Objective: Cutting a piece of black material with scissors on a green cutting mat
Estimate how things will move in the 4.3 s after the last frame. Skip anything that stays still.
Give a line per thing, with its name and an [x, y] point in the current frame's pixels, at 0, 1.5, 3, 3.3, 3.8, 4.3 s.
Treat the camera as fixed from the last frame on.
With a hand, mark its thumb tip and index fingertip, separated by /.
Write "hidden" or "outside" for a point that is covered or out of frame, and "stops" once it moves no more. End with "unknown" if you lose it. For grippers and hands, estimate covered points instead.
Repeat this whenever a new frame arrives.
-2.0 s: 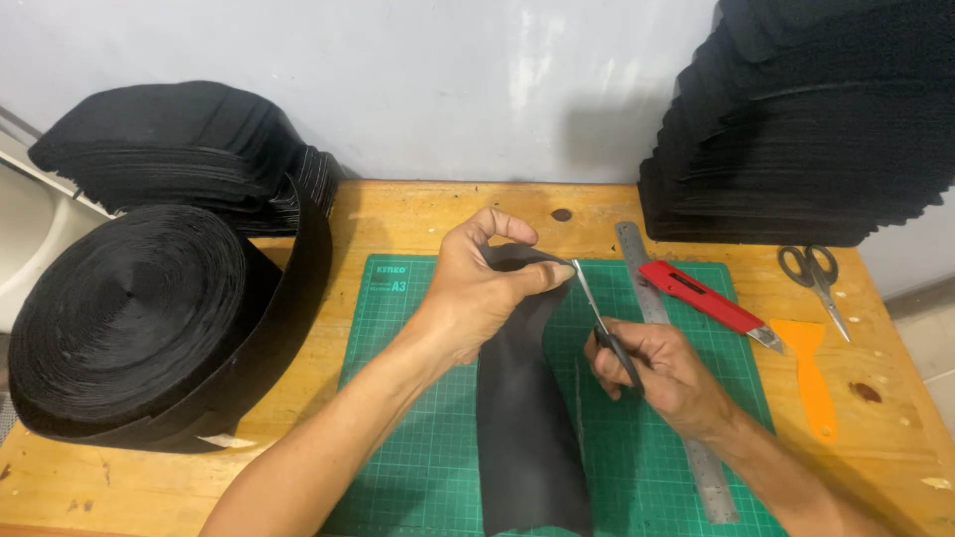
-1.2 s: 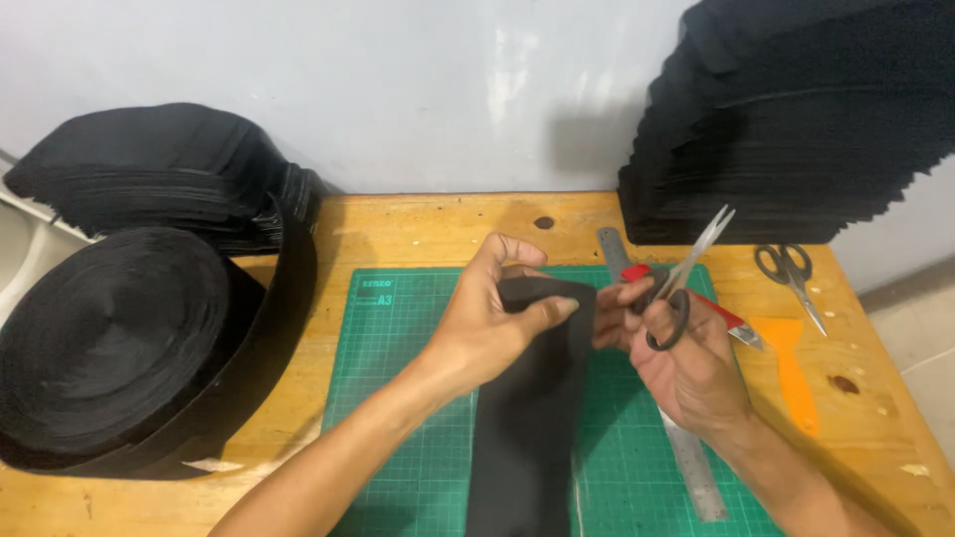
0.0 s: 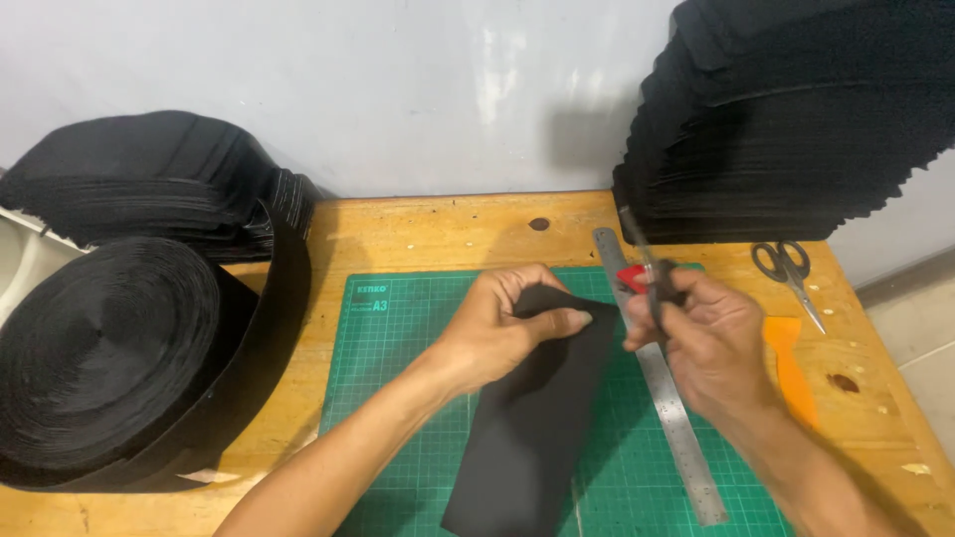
black fabric strip: [534, 410] [557, 382] [548, 378] [547, 380] [534, 393] [517, 382]
black-handled scissors: [652, 277] [602, 328] [591, 337] [595, 342] [656, 292] [597, 331]
left hand: [585, 320]/[577, 311] [547, 273]/[539, 274] [550, 293]/[525, 260] [548, 290]/[529, 263] [563, 320]/[561, 307] [557, 319]/[538, 313]
right hand: [635, 307]/[646, 289] [586, 349]/[553, 338] [583, 352]/[591, 383] [582, 357]/[575, 374] [635, 325]/[615, 325] [575, 371]/[584, 352]

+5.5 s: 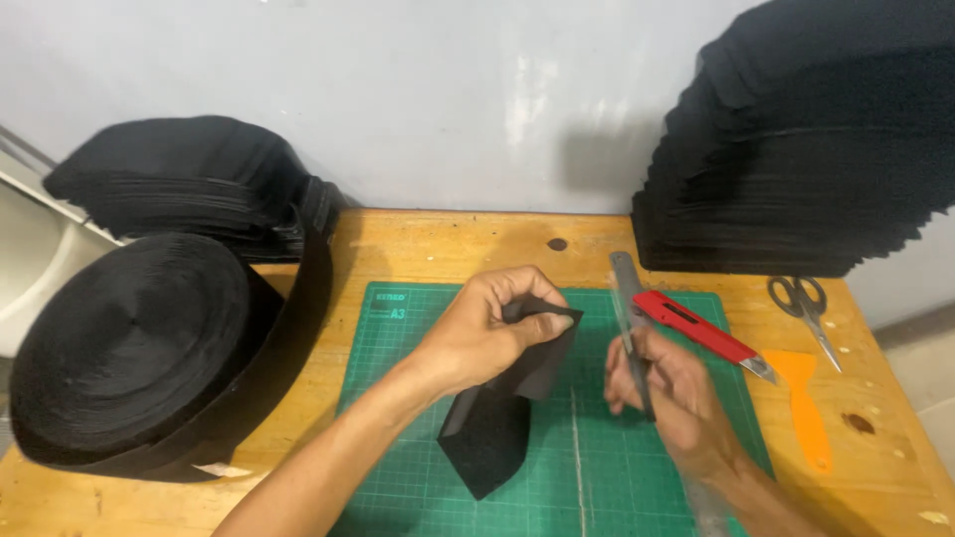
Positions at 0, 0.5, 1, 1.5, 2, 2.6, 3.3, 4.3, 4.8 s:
black fabric strip: [504, 395] [486, 381] [485, 388] [487, 388] [490, 387] [489, 392] [486, 394] [512, 404] [508, 405]
black-handled scissors: [633, 355] [600, 364] [598, 363] [596, 364] [596, 362] [595, 368] stops
left hand: [565, 319]/[561, 319] [555, 312]/[560, 313] [556, 310]/[564, 312] [555, 311]/[565, 314] [561, 312]/[567, 313] [557, 314]/[568, 321] [556, 315]/[566, 321] [580, 326]/[580, 345] [577, 324]/[577, 341]
right hand: [612, 377]/[610, 371] [596, 385]/[604, 407] [594, 391]/[603, 409] [596, 391]/[603, 408] [595, 389]/[601, 414] [588, 400]/[592, 413] [590, 398]/[593, 414] [588, 405]/[591, 410] [582, 399]/[585, 404]

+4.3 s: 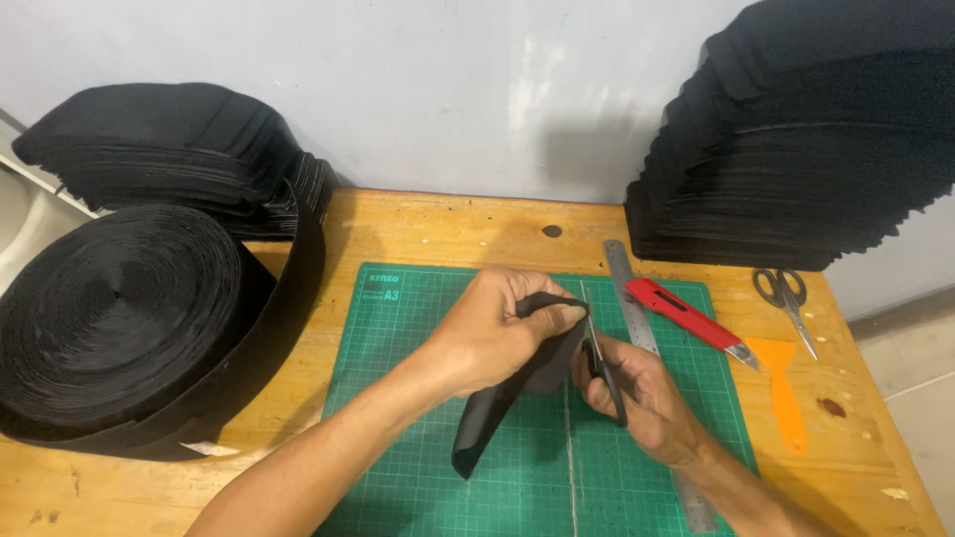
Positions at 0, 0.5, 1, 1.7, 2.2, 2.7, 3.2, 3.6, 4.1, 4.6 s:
black fabric strip: [512, 385] [508, 386] [510, 383] [509, 383] [511, 383] [511, 384] [511, 385] [507, 387] [497, 384] [491, 382]
right hand: [587, 386]/[588, 391] [580, 380]/[581, 387] [582, 378]/[576, 384] [585, 385]/[585, 390] [581, 374]/[580, 387] [581, 377]/[580, 390] [583, 382]/[568, 383] [581, 382]/[582, 391] stops

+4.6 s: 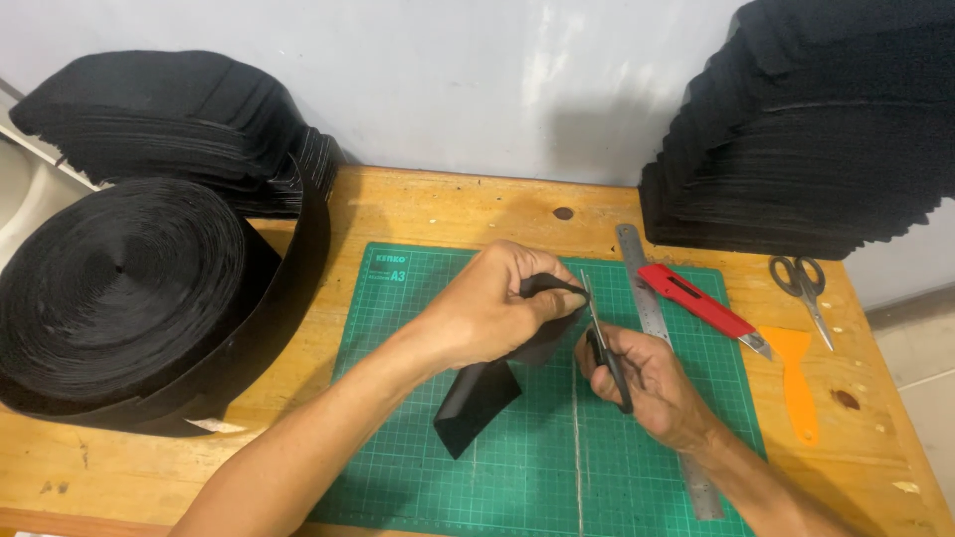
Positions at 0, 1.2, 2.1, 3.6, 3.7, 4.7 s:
black fabric strip: [500, 367] [480, 364] [523, 339] [539, 348] [538, 349] [531, 348]
black-handled scissors: [601, 340] [598, 352] [632, 323] [608, 332] stops
left hand: [580, 297]/[584, 313] [558, 307]/[563, 319] [573, 268]/[574, 269] [590, 278]/[595, 282] stops
right hand: [592, 374]/[592, 381] [582, 379]/[601, 399] [620, 348]/[609, 357] [604, 352]/[611, 381] [601, 353]/[602, 378] [603, 363]/[619, 387]

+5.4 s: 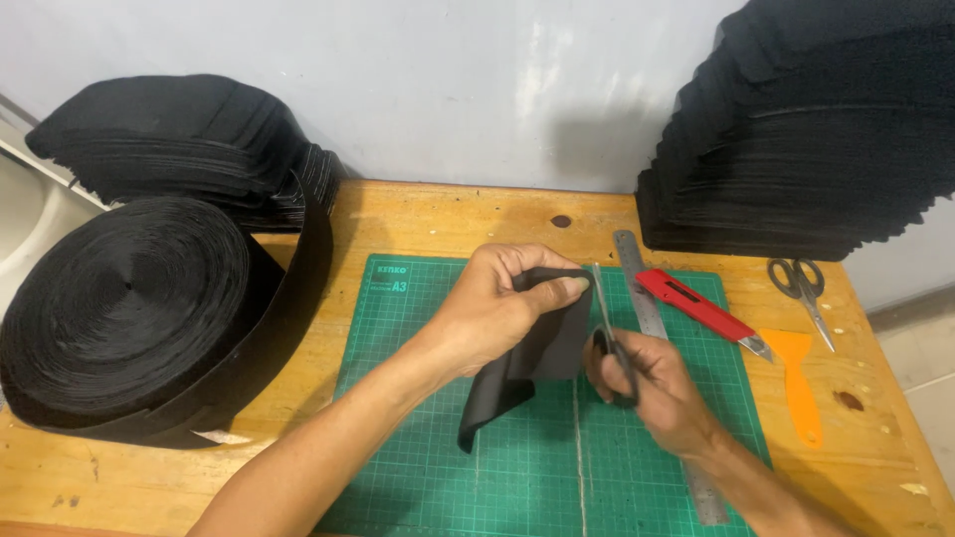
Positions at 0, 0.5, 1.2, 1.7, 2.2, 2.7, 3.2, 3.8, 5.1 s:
black fabric strip: [528, 355] [513, 386] [521, 384] [500, 366] [489, 346] [488, 352] [485, 349] [550, 335] [575, 360]
black-handled scissors: [609, 337] [642, 312] [627, 313] [648, 307] [600, 348] [593, 351] [600, 350] [661, 301] [609, 336]
left hand: [580, 283]/[586, 285] [588, 345]/[569, 303] [611, 347]/[589, 286] [577, 316]/[576, 324] [561, 287]/[556, 299] [561, 301]/[560, 305] [561, 304]/[558, 309] [576, 270]/[574, 254] [589, 273]/[585, 284]
right hand: [607, 362]/[599, 387] [613, 344]/[618, 309] [605, 343]/[624, 308] [631, 339]/[623, 342] [599, 373]/[591, 396] [592, 382]/[583, 397] [602, 380]/[589, 401] [646, 327]/[621, 318] [597, 357]/[616, 383]

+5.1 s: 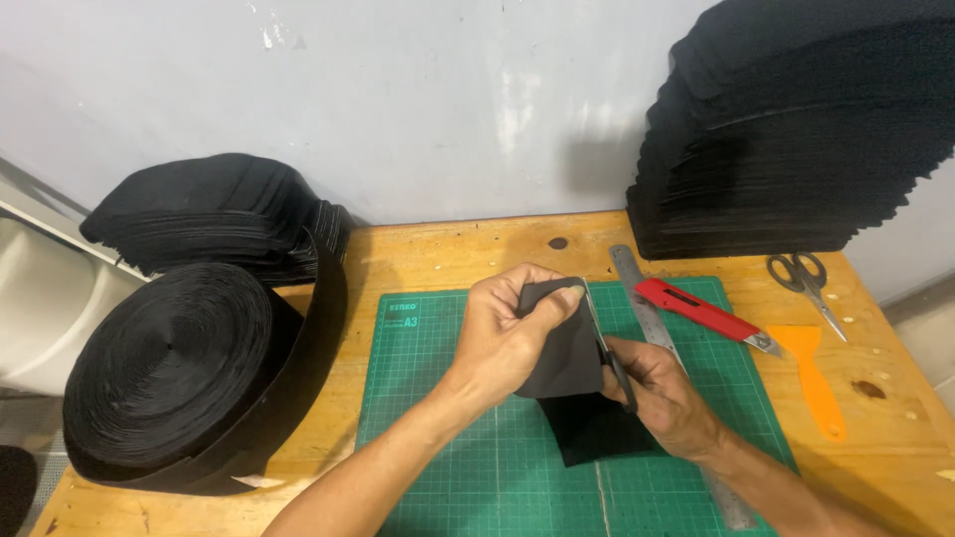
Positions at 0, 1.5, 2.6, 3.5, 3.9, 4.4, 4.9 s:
black fabric strip: [571, 373] [570, 374] [571, 374] [579, 385] [567, 405] [555, 402] [540, 378]
black-handled scissors: [604, 348] [608, 350] [610, 352] [680, 313] [657, 306] [641, 315] [648, 310]
left hand: [574, 290]/[573, 301] [573, 290]/[574, 298] [577, 293]/[576, 304] [599, 322]/[566, 294] [601, 360]/[582, 315] [601, 359]/[571, 319] [573, 316]/[566, 327]
right hand: [594, 368]/[617, 392] [608, 374]/[634, 398] [609, 372]/[627, 397] [653, 344]/[627, 303] [621, 336]/[646, 303] [607, 344]/[636, 310] [623, 329]/[628, 337]

